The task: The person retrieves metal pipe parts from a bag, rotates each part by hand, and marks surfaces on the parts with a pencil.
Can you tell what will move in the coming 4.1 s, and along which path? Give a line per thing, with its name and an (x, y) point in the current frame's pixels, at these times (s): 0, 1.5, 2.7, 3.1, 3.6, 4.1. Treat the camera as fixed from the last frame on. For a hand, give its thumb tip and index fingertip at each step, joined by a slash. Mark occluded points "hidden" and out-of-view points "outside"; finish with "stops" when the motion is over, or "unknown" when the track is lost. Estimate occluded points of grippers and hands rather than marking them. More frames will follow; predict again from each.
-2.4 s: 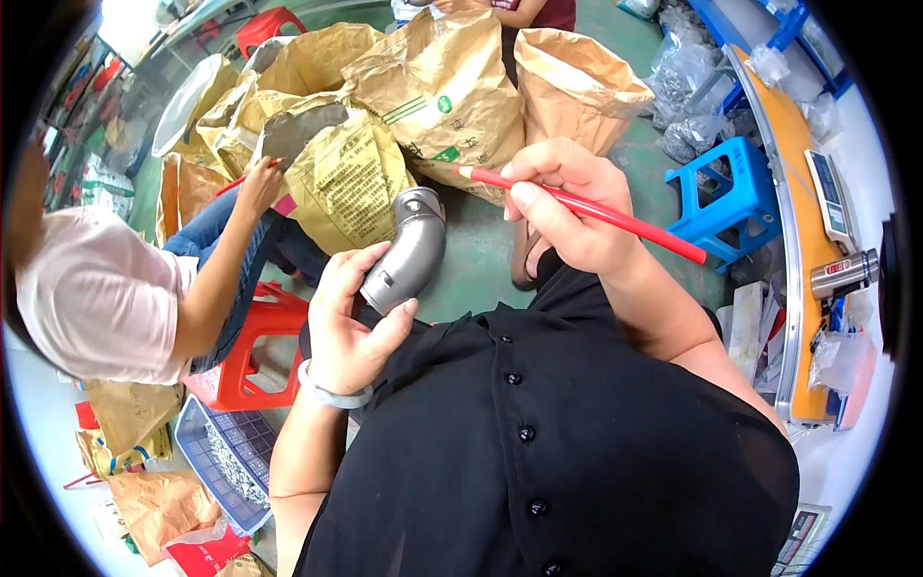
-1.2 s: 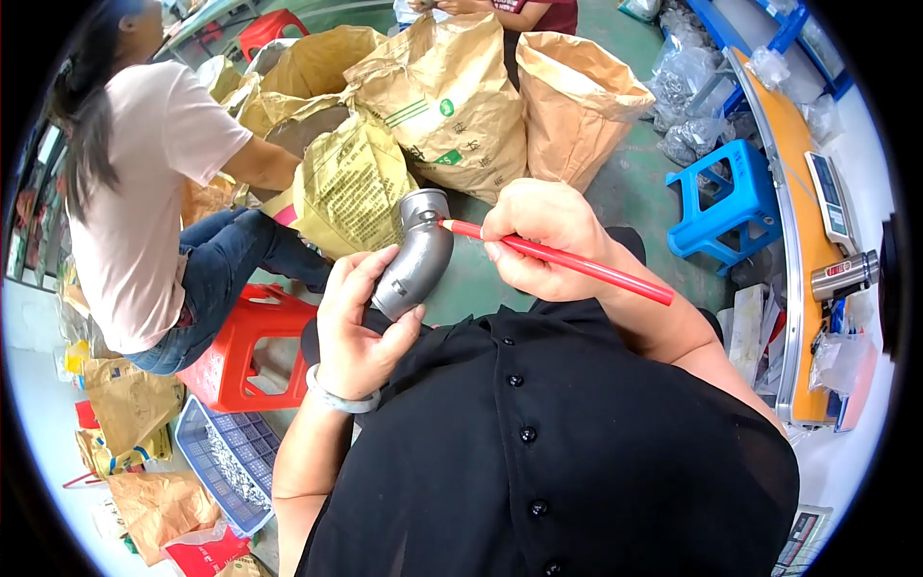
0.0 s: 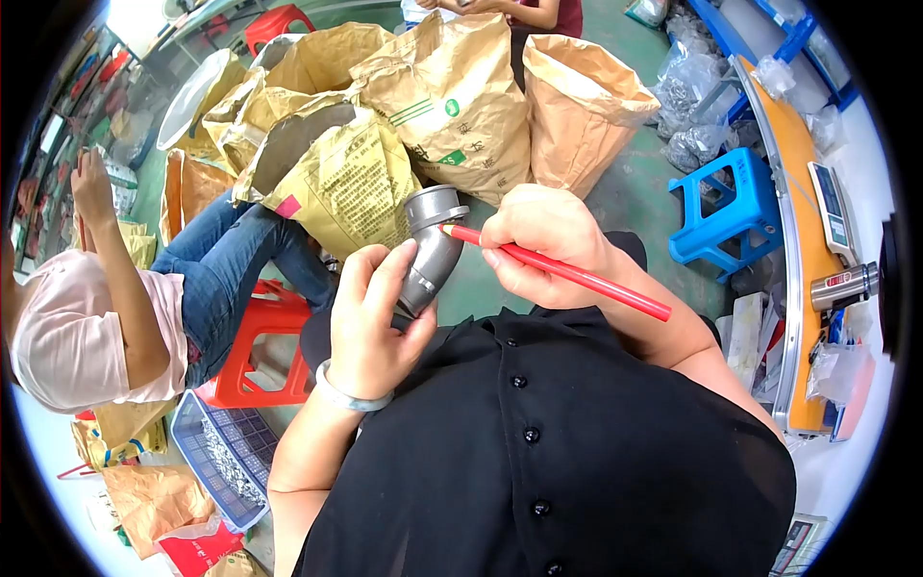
red pencil: (558, 268) (522, 204) (528, 200) stops
metal elbow pipe: (431, 251) (435, 257) (443, 244) (446, 239) (448, 230) (453, 229)
left hand: (422, 303)/(412, 244) (418, 312)/(405, 251) (432, 295)/(403, 228) (438, 293)/(411, 231) (434, 280)/(415, 229) (436, 282)/(419, 222)
right hand: (492, 252)/(495, 243) (477, 228)/(442, 170) (479, 214)/(455, 172) (479, 208)/(459, 177) unknown

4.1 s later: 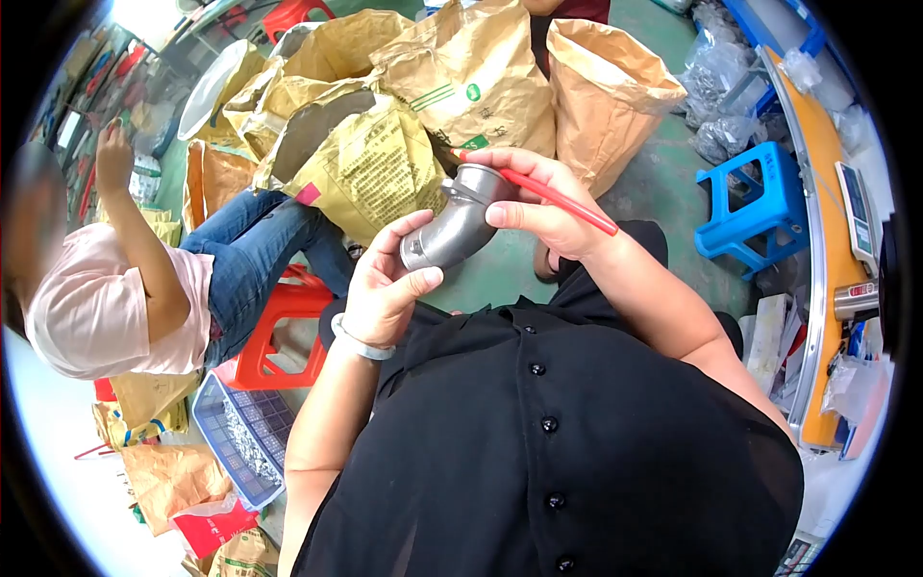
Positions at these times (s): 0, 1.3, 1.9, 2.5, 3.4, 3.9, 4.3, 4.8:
red pencil: (541, 189) (534, 186) (520, 189) (504, 176) (503, 192) (501, 185) (500, 179) (495, 179)
metal elbow pipe: (460, 222) (457, 228) (456, 225) (454, 224) (436, 224) stops
left hand: (442, 276)/(427, 214) (418, 229)/(461, 225) (427, 233)/(464, 222) (429, 231)/(456, 218) (411, 213)/(440, 204) (405, 205)/(451, 203) (401, 210)/(458, 209) (427, 253)/(458, 217)
right hand: (491, 213)/(469, 164) (482, 190)/(462, 179) (470, 222)/(457, 160) (452, 202)/(447, 161) (454, 213)/(438, 167) (453, 208)/(439, 167) (454, 199)/(440, 166) (444, 199)/(434, 173)

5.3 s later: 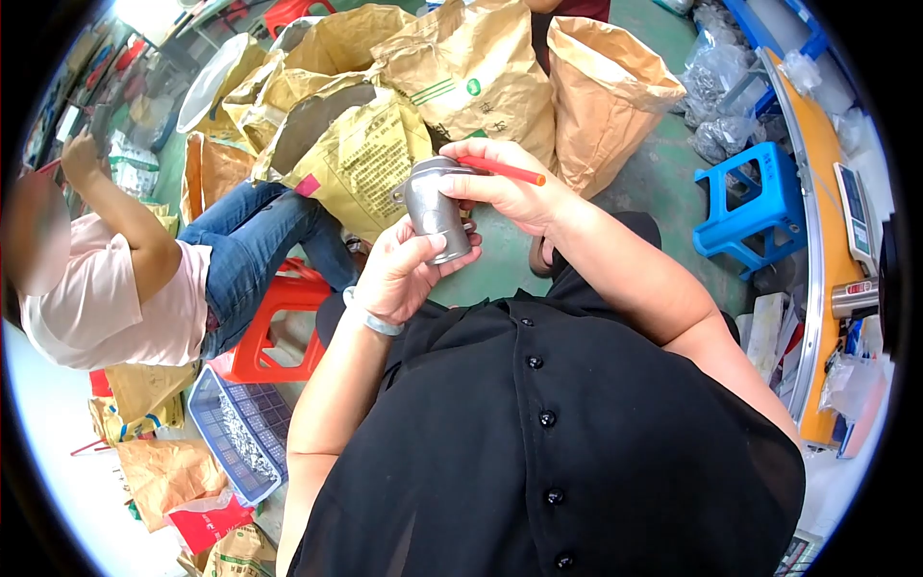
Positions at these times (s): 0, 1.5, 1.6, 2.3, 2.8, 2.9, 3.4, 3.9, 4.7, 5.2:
red pencil: (493, 167) (523, 173) (529, 174) (568, 189) (564, 190) (560, 190) (567, 166) (565, 156) (591, 140) (665, 51)
metal elbow pipe: (434, 209) (423, 195) (426, 194) (460, 192) (467, 197) (475, 198) (481, 186) (488, 190) (518, 162) (648, 56)
left hand: (443, 236)/(459, 207) (385, 225)/(440, 206) (387, 224)/(442, 206) (427, 222)/(471, 197) (407, 226)/(485, 203) (414, 225)/(489, 203) (425, 194)/(518, 207) (441, 185)/(537, 209) (471, 171)/(549, 202) (439, 215)/(429, 207)
right hand: (444, 184)/(433, 162) (474, 176)/(453, 140) (478, 174)/(457, 140) (515, 183)/(492, 143) (512, 208)/(508, 130) (509, 209)/(505, 129) (511, 166)/(500, 121) (520, 154)/(504, 138) (548, 133)/(538, 123) (653, 43)/(666, 33)

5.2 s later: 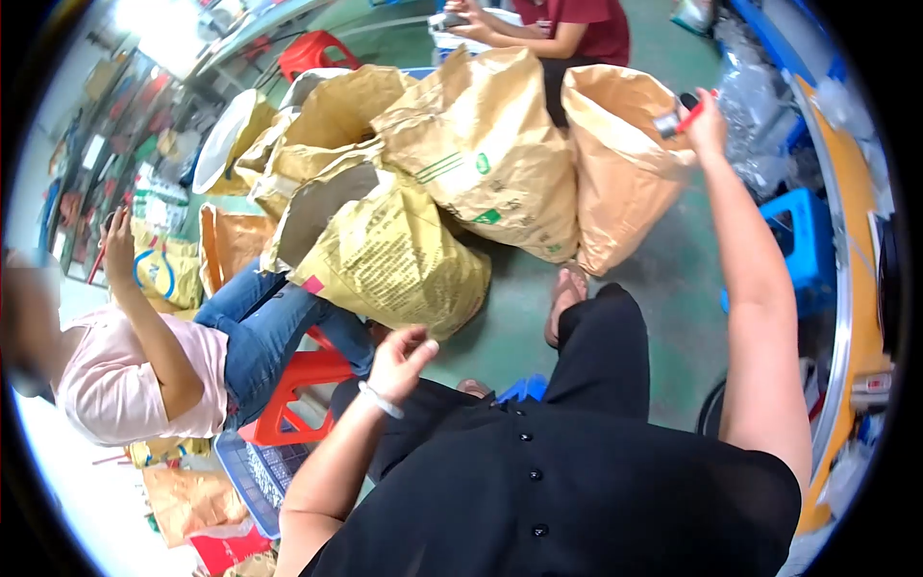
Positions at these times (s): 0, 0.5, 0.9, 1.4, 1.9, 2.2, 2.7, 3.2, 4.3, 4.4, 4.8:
red pencil: (694, 113) (653, 123) (673, 126) (535, 205) (528, 209) (528, 215) (489, 264) (469, 358) (443, 418) (445, 412) (441, 409)
metal elbow pipe: (675, 120) (647, 119) hidden hidden hidden hidden hidden hidden hidden hidden hidden
metal elbow pipe: hidden hidden hidden hidden hidden hidden (335, 255) (389, 360) (385, 399) (386, 395) (386, 391)
left hand: (432, 346)/(425, 330) (321, 221)/(320, 219) (392, 248)/(392, 248) (357, 262)/(355, 260) (356, 265)/(353, 267) (321, 236)/(317, 236) (328, 283)/(330, 275) (376, 401)/(369, 361) (371, 430)/(382, 374) (371, 429)/(387, 371) (374, 421)/(391, 371)
right hand: (680, 103)/(695, 88) (653, 120)/(654, 114) (661, 119)/(665, 115) (524, 193)/(521, 183) (516, 200)/(513, 189) (512, 203)/(508, 197) (444, 271)/(441, 238) (411, 376)/(396, 302) (406, 434)/(365, 370) (407, 429)/(368, 362) (403, 429)/(369, 362)

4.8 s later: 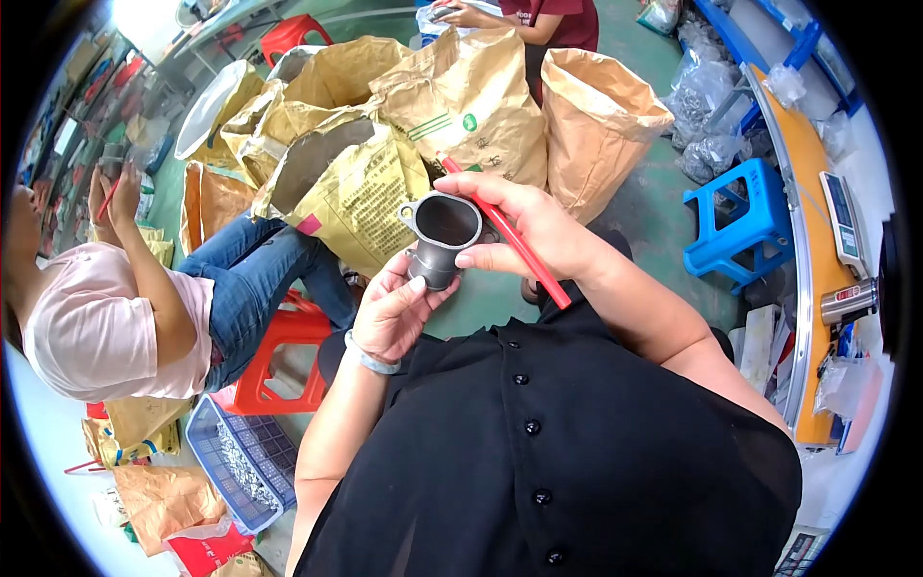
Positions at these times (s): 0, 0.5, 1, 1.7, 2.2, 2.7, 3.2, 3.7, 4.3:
red pencil: (506, 228) (510, 214) (511, 215) (511, 213) (519, 208) (524, 209) (541, 196) (555, 196) (595, 163)
metal elbow pipe: (441, 238) (436, 233) (434, 235) (436, 234) (442, 233) (448, 232) (463, 230) (480, 223) (493, 161)
left hand: (421, 282)/(432, 241) (422, 278)/(422, 237) (420, 280)/(416, 237) (423, 281)/(412, 236) unknown
right hand: (467, 260)/(441, 190) (470, 243)/(437, 185) (471, 246)/(437, 184) (482, 235)/(436, 181) (485, 232)/(442, 179) (492, 234)/(448, 178) (499, 207)/(468, 168) (515, 205)/(486, 165) (564, 139)/(547, 131)

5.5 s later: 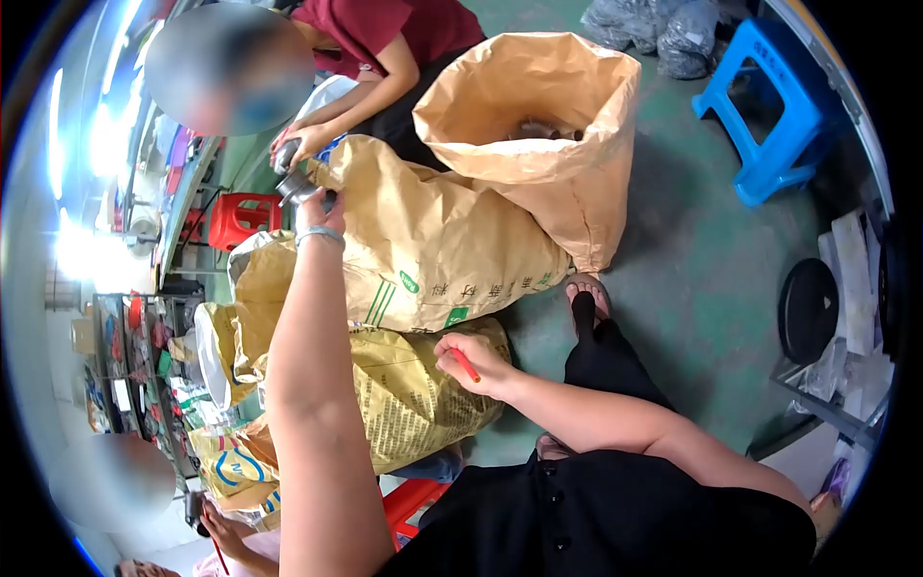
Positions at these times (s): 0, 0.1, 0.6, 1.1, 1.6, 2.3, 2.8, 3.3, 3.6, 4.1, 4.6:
metal elbow pipe: (303, 188) (305, 192) (308, 191) (306, 192) (310, 190) (307, 195) (306, 198) (303, 204) stops
left hand: (318, 188)/(314, 180) (321, 188)/(318, 179) (325, 191)/(320, 188) (326, 194)/(321, 192) (333, 202)/(320, 199) (330, 206)/(320, 206) (331, 207)/(321, 207) (325, 208)/(321, 210) stops

